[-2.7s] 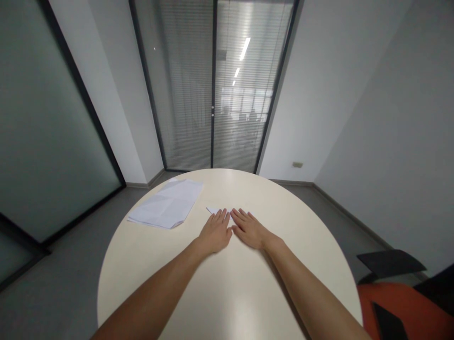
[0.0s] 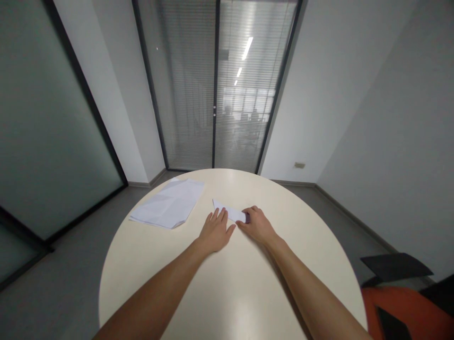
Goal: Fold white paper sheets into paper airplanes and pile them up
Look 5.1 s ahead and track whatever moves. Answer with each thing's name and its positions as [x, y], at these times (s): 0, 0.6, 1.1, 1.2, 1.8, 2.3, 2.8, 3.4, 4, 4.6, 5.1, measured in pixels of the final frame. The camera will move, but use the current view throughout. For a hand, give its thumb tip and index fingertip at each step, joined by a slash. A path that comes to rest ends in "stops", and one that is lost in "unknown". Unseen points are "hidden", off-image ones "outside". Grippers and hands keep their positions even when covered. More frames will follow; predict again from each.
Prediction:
folded white paper airplane: [233, 212] [232, 213] [231, 215] [231, 215] [240, 203] [271, 196] [282, 192] [285, 193] stops
white paper sheet: [169, 203] [169, 203] [169, 203] [169, 203] [169, 203] [169, 203] [169, 203] [169, 203] [169, 203] [168, 201] [178, 196]
left hand: [234, 225]/[228, 212] [224, 220]/[224, 198] [228, 223]/[229, 214] [228, 222]/[228, 210] [227, 223]/[225, 209] unknown
right hand: [239, 221]/[242, 214] [245, 223]/[239, 214] [237, 228]/[231, 218] [237, 226]/[231, 217] [249, 214]/[246, 209] [269, 210]/[270, 204] [281, 203]/[288, 196] unknown

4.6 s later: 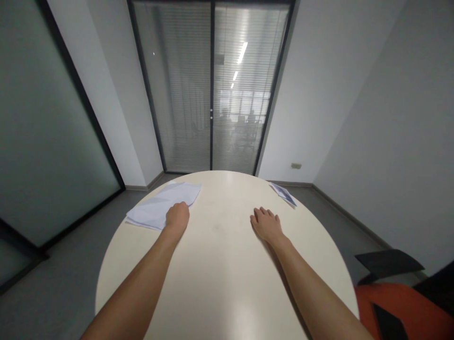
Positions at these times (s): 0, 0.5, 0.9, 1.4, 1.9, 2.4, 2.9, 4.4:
white paper sheet: [165, 203] [175, 199] [176, 195] [177, 197] [178, 197] [179, 195] [225, 219] [232, 235]
stack of white paper sheets: [163, 207] [174, 202] [174, 197] [175, 199] [172, 201] stops
left hand: [185, 208]/[183, 211] [193, 214]/[193, 205] [188, 199]/[187, 199] [194, 209]/[195, 209] [194, 211]/[192, 213] [198, 202]/[198, 201] [246, 256]/[242, 254] [220, 220]/[213, 210]
right hand: [253, 216]/[254, 213] [254, 216]/[255, 213] [253, 216]/[255, 213] [253, 215]/[254, 213] [253, 216]/[254, 213] [253, 216]/[254, 213] [250, 208]/[254, 201] [235, 224]/[235, 212]

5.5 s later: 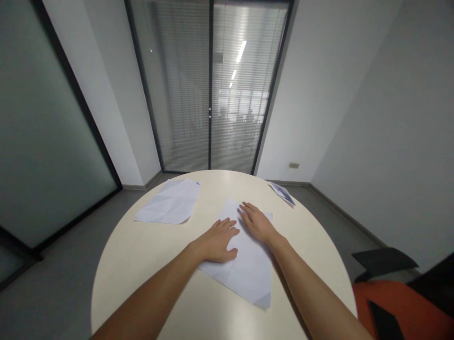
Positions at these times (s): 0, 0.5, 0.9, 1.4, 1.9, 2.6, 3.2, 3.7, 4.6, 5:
white paper sheet: [243, 246] [252, 255] [245, 245] [232, 231] [229, 223] [227, 216] [229, 211] [229, 210] [230, 206] [232, 206]
left hand: [236, 253]/[241, 233] [246, 267]/[252, 240] [241, 255]/[245, 231] [231, 232]/[230, 218] [224, 224]/[221, 212] [228, 229]/[229, 218] [228, 240]/[229, 221] [225, 238]/[227, 220] [213, 210]/[215, 208] [214, 211]/[211, 200]
right hand: [242, 214]/[239, 208] [246, 214]/[247, 206] [240, 219]/[241, 209] [232, 224]/[230, 211] [236, 222]/[234, 211] [233, 229]/[231, 215] [235, 231]/[235, 212] [235, 238]/[234, 217] [253, 214]/[251, 216] [255, 209]/[255, 211]

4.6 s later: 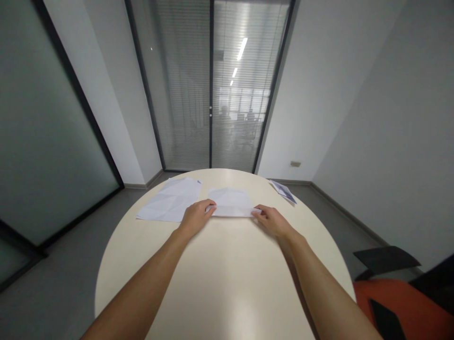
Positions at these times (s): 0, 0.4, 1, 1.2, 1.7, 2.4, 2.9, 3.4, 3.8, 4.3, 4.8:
white paper sheet: [231, 205] [233, 205] [236, 209] [234, 208] [233, 210] [232, 216] [233, 221] [236, 226] [231, 227] [233, 226] [229, 224]
left hand: [214, 208]/[216, 207] [215, 210]/[213, 198] [214, 206]/[208, 210] [213, 206]/[207, 209] [212, 210]/[210, 208] [211, 211]/[207, 200] [211, 210]/[208, 202] [229, 233]/[228, 216] [230, 232]/[228, 215] unknown
right hand: [254, 213]/[252, 214] [256, 207]/[256, 210] [256, 206]/[257, 208] [254, 208]/[256, 212] [253, 208]/[255, 213] [253, 211]/[254, 199] [253, 209]/[256, 217] [254, 208]/[252, 200] [230, 224]/[227, 213] [240, 218]/[239, 206] [234, 224]/[234, 211]

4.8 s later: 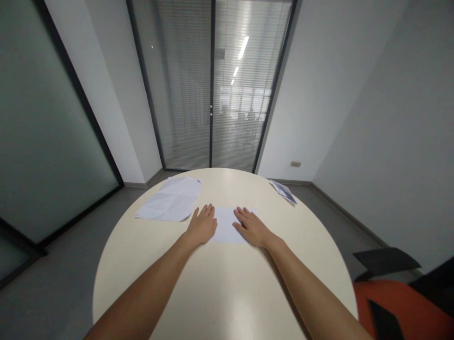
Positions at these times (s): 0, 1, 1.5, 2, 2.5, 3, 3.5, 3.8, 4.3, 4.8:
left hand: [215, 220]/[215, 208] [227, 222]/[226, 210] [227, 223]/[227, 211] [223, 221]/[221, 208] [220, 218]/[223, 209] [225, 223]/[225, 212] [227, 222]/[229, 213] [221, 219]/[225, 210] [223, 219]/[222, 210] [227, 223]/[226, 212]

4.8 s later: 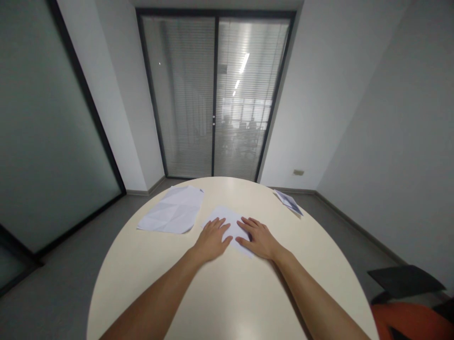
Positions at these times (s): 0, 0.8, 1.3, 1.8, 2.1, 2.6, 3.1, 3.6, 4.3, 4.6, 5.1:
left hand: [231, 238]/[230, 225] [224, 234]/[226, 223] [225, 234]/[226, 222] [228, 239]/[226, 224] [225, 237]/[224, 223] [225, 238]/[228, 225] [230, 245]/[234, 236] [231, 248]/[234, 238] [231, 246]/[232, 234] [230, 248]/[233, 238] [230, 243]/[230, 234]
right hand: [237, 239]/[238, 222] [239, 239]/[235, 227] [235, 252]/[231, 231] [237, 242]/[236, 225] [237, 243]/[237, 224] [236, 244]/[236, 224] [238, 241]/[237, 224] [240, 239]/[237, 226] [236, 254]/[233, 235] [236, 252]/[233, 236] [238, 256]/[233, 235]

